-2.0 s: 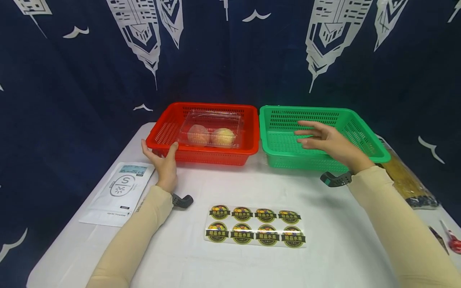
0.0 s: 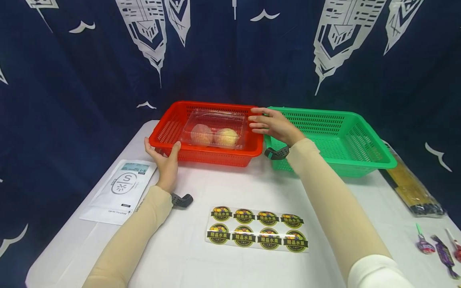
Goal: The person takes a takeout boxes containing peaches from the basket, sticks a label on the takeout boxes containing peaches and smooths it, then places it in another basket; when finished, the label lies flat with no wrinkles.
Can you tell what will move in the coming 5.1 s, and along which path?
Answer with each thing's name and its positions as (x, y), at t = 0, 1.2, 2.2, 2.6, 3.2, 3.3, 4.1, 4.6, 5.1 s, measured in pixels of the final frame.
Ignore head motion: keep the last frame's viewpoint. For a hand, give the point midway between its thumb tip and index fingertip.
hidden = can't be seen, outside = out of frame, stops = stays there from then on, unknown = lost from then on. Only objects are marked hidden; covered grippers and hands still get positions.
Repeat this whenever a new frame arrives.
clear plastic box with two peaches: (215, 131) (215, 130) (212, 130) (210, 129) (208, 127) (208, 127) (207, 127) (210, 122) (215, 115)
right hand: (258, 113) (246, 116) (242, 127) (239, 129) (236, 125) (238, 123) (238, 114) (244, 111) (252, 108)

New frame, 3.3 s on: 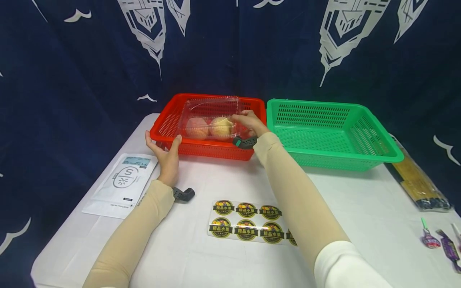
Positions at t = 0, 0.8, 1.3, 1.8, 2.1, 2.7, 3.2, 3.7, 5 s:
clear plastic box with two peaches: (210, 121) (208, 120) (211, 115) (217, 109) (223, 110) (237, 119) (245, 135) (250, 151) (261, 187)
right hand: (240, 116) (240, 107) (246, 104) (255, 100) (263, 102) (279, 112) (292, 127) (298, 142) (307, 181)

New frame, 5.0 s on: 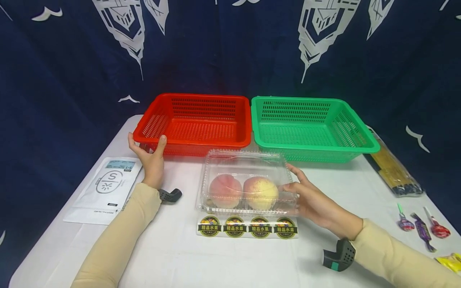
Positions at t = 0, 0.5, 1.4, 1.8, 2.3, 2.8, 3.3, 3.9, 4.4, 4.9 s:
round black and gold fruit label: (211, 207) (211, 207) (211, 207) (211, 207) (211, 207) (211, 207) (211, 214) (211, 223) (214, 229) (215, 230)
sheet of round fruit labels: (247, 219) (247, 219) (247, 219) (247, 219) (247, 219) (246, 222) (246, 224) (247, 238) (250, 243) (251, 244)
left hand: (151, 134) (151, 133) (160, 124) (194, 152) (202, 190) (206, 214) (205, 223) (206, 234) (210, 236) (212, 227)
right hand: (291, 176) (289, 172) (289, 170) (289, 170) (292, 166) (279, 180) (260, 209) (229, 230) (228, 222) (227, 224)

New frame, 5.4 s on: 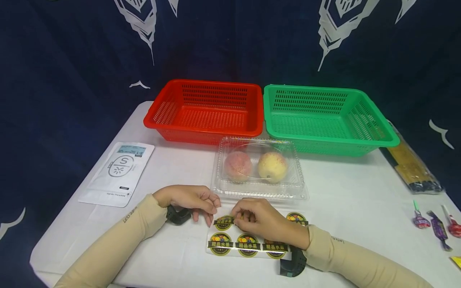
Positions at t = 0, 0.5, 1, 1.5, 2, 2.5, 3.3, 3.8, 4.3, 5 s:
round black and gold fruit label: (225, 222) (227, 222) (230, 222) (238, 209) (250, 184) (257, 157) (260, 160) stops
left hand: (219, 214) (220, 203) (219, 163) (231, 157) (231, 158) (231, 158) (231, 158) (231, 158) (231, 158) (226, 159)
right hand: (239, 220) (242, 221) (243, 221) (254, 207) (264, 182) (271, 158) (273, 158) (271, 159) (271, 162) (297, 138)

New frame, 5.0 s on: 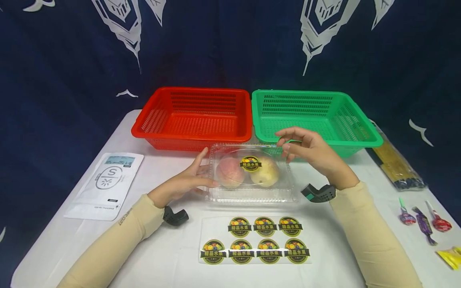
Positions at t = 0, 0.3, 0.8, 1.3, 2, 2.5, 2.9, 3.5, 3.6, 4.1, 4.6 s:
clear plastic box with two peaches: (250, 173) (250, 173) (249, 174) (249, 174) (249, 175) (252, 177) (258, 183) (269, 182) (272, 178) (283, 137) (298, 118)
round black and gold fruit label: (251, 164) (250, 164) (250, 164) (250, 164) (250, 165) (253, 167) (259, 173) (271, 171) (273, 165) (282, 124) (298, 103)
left hand: (216, 165) (214, 164) (219, 170) (219, 171) (217, 171) (218, 171) (222, 174) (228, 169) (230, 165) (236, 131) (254, 112)
right hand: (284, 142) (322, 120) (398, 112) (403, 127) (375, 134) stops

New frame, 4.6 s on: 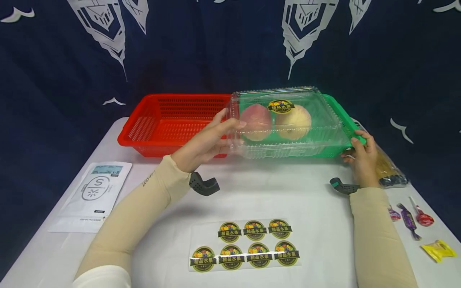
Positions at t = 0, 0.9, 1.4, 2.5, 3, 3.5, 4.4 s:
clear plastic box with two peaches: (282, 121) (300, 112) (299, 113) (295, 122) stops
round black and gold fruit label: (281, 106) (300, 98) (299, 101) (297, 115) stops
left hand: (239, 116) (264, 105) (270, 106) (271, 116) (275, 116) (276, 114) (270, 110)

